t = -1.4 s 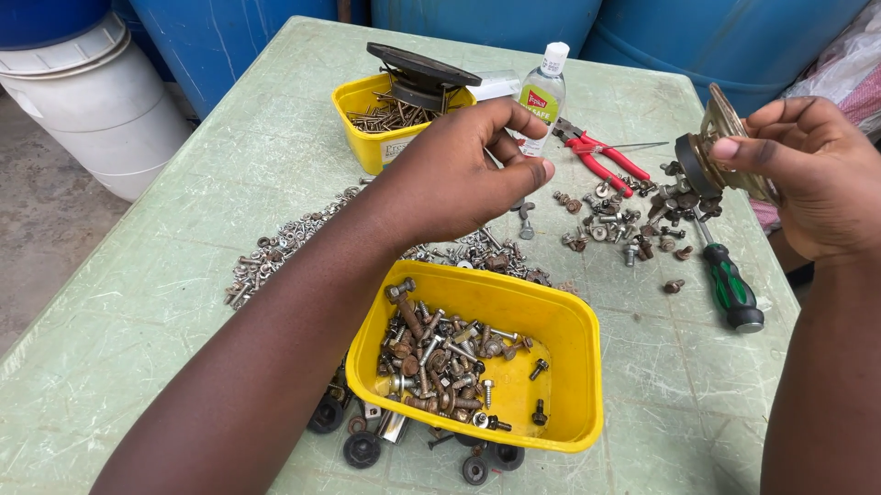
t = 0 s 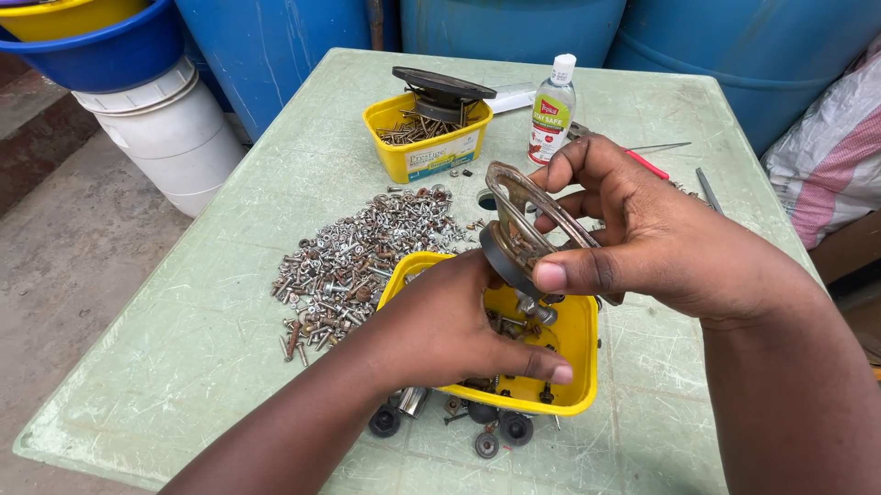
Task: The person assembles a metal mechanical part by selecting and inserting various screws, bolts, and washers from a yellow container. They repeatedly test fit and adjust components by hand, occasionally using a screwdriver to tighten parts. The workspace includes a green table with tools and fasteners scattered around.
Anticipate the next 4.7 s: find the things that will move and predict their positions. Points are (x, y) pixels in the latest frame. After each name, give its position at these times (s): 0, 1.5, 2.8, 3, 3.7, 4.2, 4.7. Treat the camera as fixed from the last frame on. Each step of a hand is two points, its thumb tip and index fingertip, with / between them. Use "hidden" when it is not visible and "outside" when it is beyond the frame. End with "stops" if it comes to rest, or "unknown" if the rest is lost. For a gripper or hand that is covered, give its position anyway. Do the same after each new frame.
small metal speaker frame with magnet: (534, 241) (618, 208) (594, 223) (594, 217) (588, 203) (616, 195) (617, 198)
dark gray winged metal piece: (543, 209) (543, 209) (543, 209) (543, 209) (554, 222) (563, 233) (569, 242)
left hand: (560, 363)/(557, 267) (503, 222)/(508, 227) (486, 200)/(499, 202) (484, 202)/(498, 203) (484, 204)/(498, 204) (487, 211)/(501, 211) (561, 241)/(578, 216)
right hand: (546, 277)/(543, 190) (587, 240)/(634, 184) (558, 255)/(608, 197) (562, 245)/(611, 193) (550, 227)/(607, 178) (577, 212)/(634, 172) (584, 205)/(633, 175)

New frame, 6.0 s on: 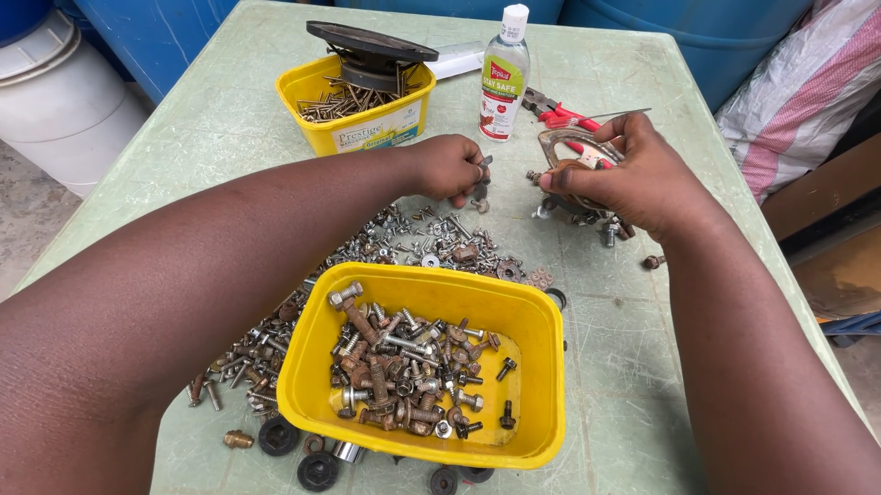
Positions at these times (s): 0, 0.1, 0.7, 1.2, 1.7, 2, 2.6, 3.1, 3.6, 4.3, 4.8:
small metal speaker frame with magnet: (578, 168) (601, 159) (616, 166) (607, 147) (608, 166) (598, 172) (607, 159) (640, 147) (680, 121) (496, 240) (455, 247)
dark gray winged metal piece: (482, 182) (479, 190) (505, 204) stops
bunch of large steel bolts: (592, 217) (592, 210) (605, 214) (596, 214) (594, 219) (589, 221) (597, 213) (619, 207) (656, 183) (432, 338) (426, 319)
left hand: (479, 174)/(481, 183) (480, 182)/(480, 185) (502, 198)/(511, 191) (506, 187)/(517, 175) (514, 181)/(521, 166) (520, 155)/(526, 139) (518, 164)/(522, 146) (521, 172)/(516, 146) (465, 160)/(469, 127) (436, 297)/(507, 142) (464, 355)/(481, 213)
right hand: (546, 184)/(600, 146) (562, 179)/(624, 142) (577, 184)/(642, 137) (566, 167)/(639, 117) (567, 191)/(634, 138) (559, 197)/(622, 141) (572, 183)/(642, 122) (602, 162)/(668, 101) (638, 142)/(710, 49) (506, 332)/(484, 68) (464, 323)/(446, 112)

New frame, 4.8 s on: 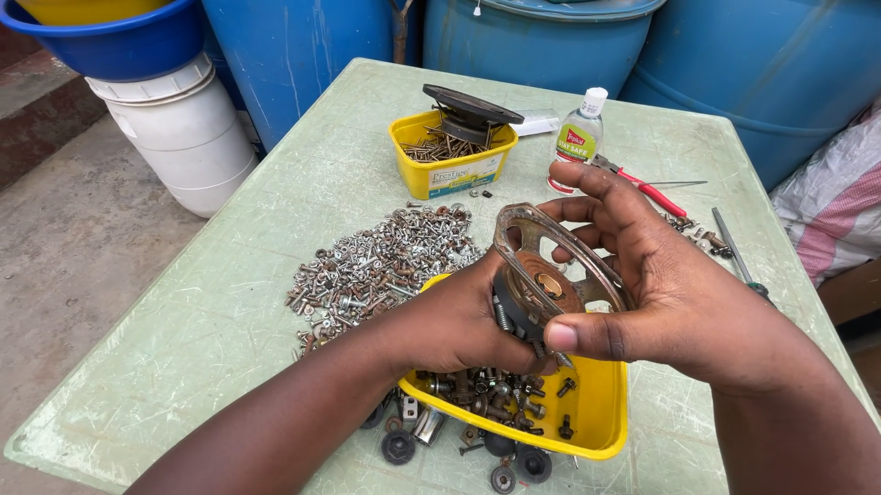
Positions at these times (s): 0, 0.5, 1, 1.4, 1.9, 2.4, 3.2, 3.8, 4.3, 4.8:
small metal speaker frame with magnet: (551, 278) (570, 277) (539, 270) (546, 280) (547, 276) (584, 265) (744, 212) (693, 219) (688, 225) (681, 218)
bunch of large steel bolts: (518, 334) (517, 342) (470, 379) stops
left hand: (543, 372)/(559, 256) (530, 381)/(541, 344) (561, 353)/(578, 271) (556, 325)/(582, 283) (551, 346)/(568, 319) (547, 313)/(558, 305) (525, 355)/(526, 349) (491, 250)/(472, 266) (493, 261)/(469, 269) (494, 262)/(471, 270)
right hand: (560, 338)/(549, 170) (586, 336)/(562, 165) (542, 335)/(547, 163) (583, 334)/(544, 170) (606, 304)/(537, 178) (661, 284)/(551, 173) (709, 222)/(786, 154) (659, 238)/(728, 185) (653, 237)/(720, 193) (642, 229)/(711, 191)

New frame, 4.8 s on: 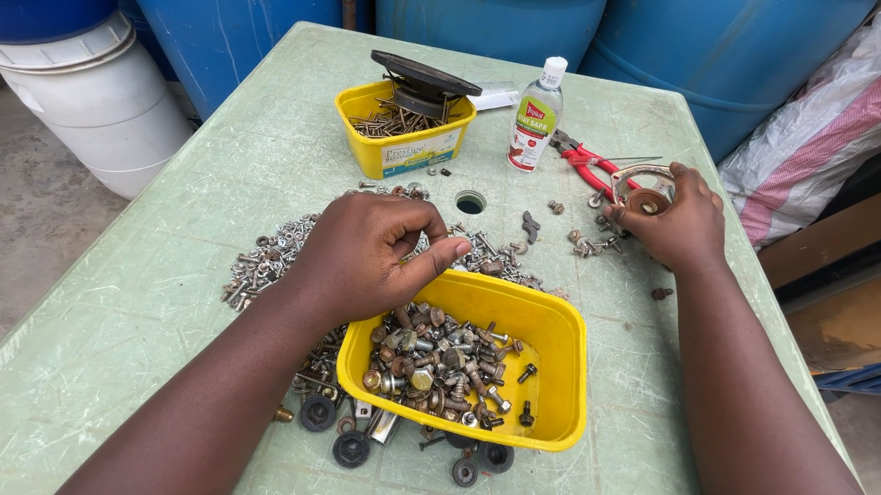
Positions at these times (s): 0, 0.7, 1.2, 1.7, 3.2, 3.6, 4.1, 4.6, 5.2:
small metal speaker frame with magnet: (644, 195) (653, 176) (632, 169) (666, 183) (635, 220) (617, 225) (621, 225) (610, 231) (606, 213)
right hand: (608, 207)/(671, 168) (623, 174)/(683, 155) (601, 169)/(659, 148) (652, 165)/(694, 152) (599, 228)/(662, 191) (580, 235)/(643, 194) (586, 230)/(647, 195) (575, 236)/(636, 197) (575, 218)/(630, 183)

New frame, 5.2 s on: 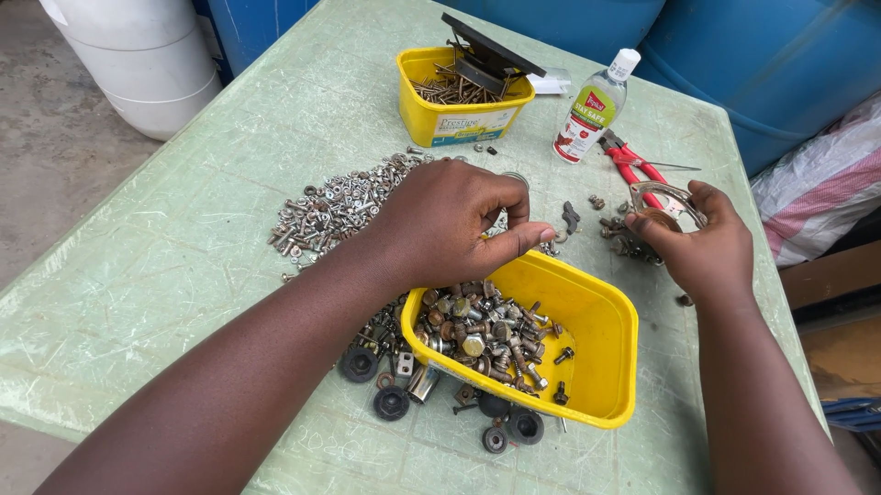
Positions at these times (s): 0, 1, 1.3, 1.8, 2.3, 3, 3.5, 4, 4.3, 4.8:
small metal speaker frame with magnet: (662, 216) (768, 197) (606, 222) (612, 241) (614, 251) (628, 254) (605, 231) (614, 218) (610, 224) (647, 208)
bunch of small dark bolts: (626, 239) (679, 209) (568, 241) (562, 267) (559, 262) (581, 258) (567, 240) (570, 238) (565, 240) (603, 232)
left hand: (553, 235)/(512, 232) (591, 226)/(580, 176) (607, 282)/(607, 199) (572, 287)/(570, 249) (528, 271)/(544, 248) (587, 295)/(600, 157) (550, 235)/(563, 211) (578, 216)/(579, 172) (568, 234)/(568, 209) (561, 343)/(553, 319)
right hand: (633, 216)/(690, 190) (853, 219)/(781, 108) (673, 238)/(618, 129) (692, 245)/(603, 151) (665, 250)/(623, 157) (698, 283)/(627, 152) (634, 254)/(621, 148) (626, 252)/(624, 145) (619, 253)/(625, 146) (657, 230)/(674, 136)

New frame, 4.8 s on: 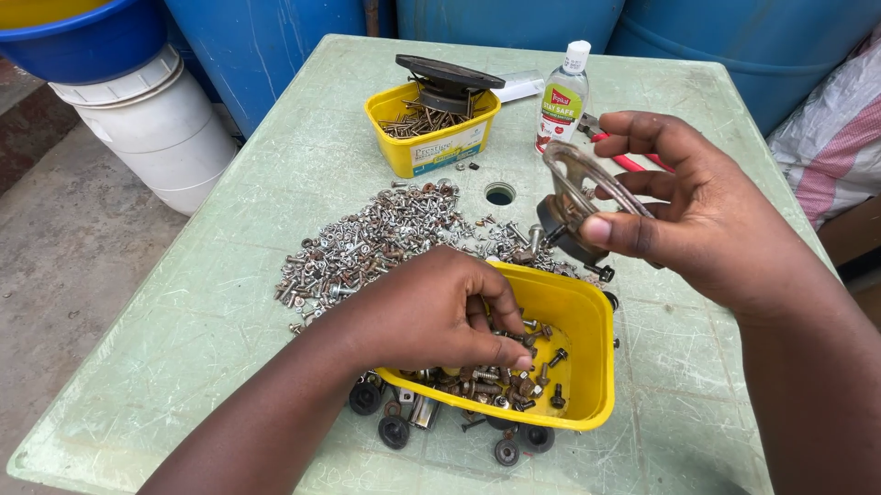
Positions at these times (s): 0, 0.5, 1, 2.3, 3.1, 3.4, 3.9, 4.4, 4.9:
small metal speaker frame with magnet: (585, 206) (558, 211) (560, 207) (508, 216) (587, 184) (597, 168) (496, 177) stops
bunch of small dark bolts: (548, 239) (550, 271) (547, 275) (476, 264) hidden hidden hidden hidden hidden
left hand: (521, 363)/(517, 337) (524, 254)/(500, 296) (569, 327)/(541, 275) (520, 266)/(537, 233) (514, 334)/(512, 320) (517, 329)/(506, 318) (533, 346)/(508, 335) (534, 344)/(508, 328) (464, 217)/(433, 248)
right hand: (593, 229)/(600, 126) (558, 251)/(561, 145) (595, 216)/(569, 126) (530, 239)/(544, 128) (629, 176)/(565, 141) (572, 201)/(625, 101) (481, 210)/(500, 133) (580, 176)/(576, 168) (677, 201)/(670, 185)

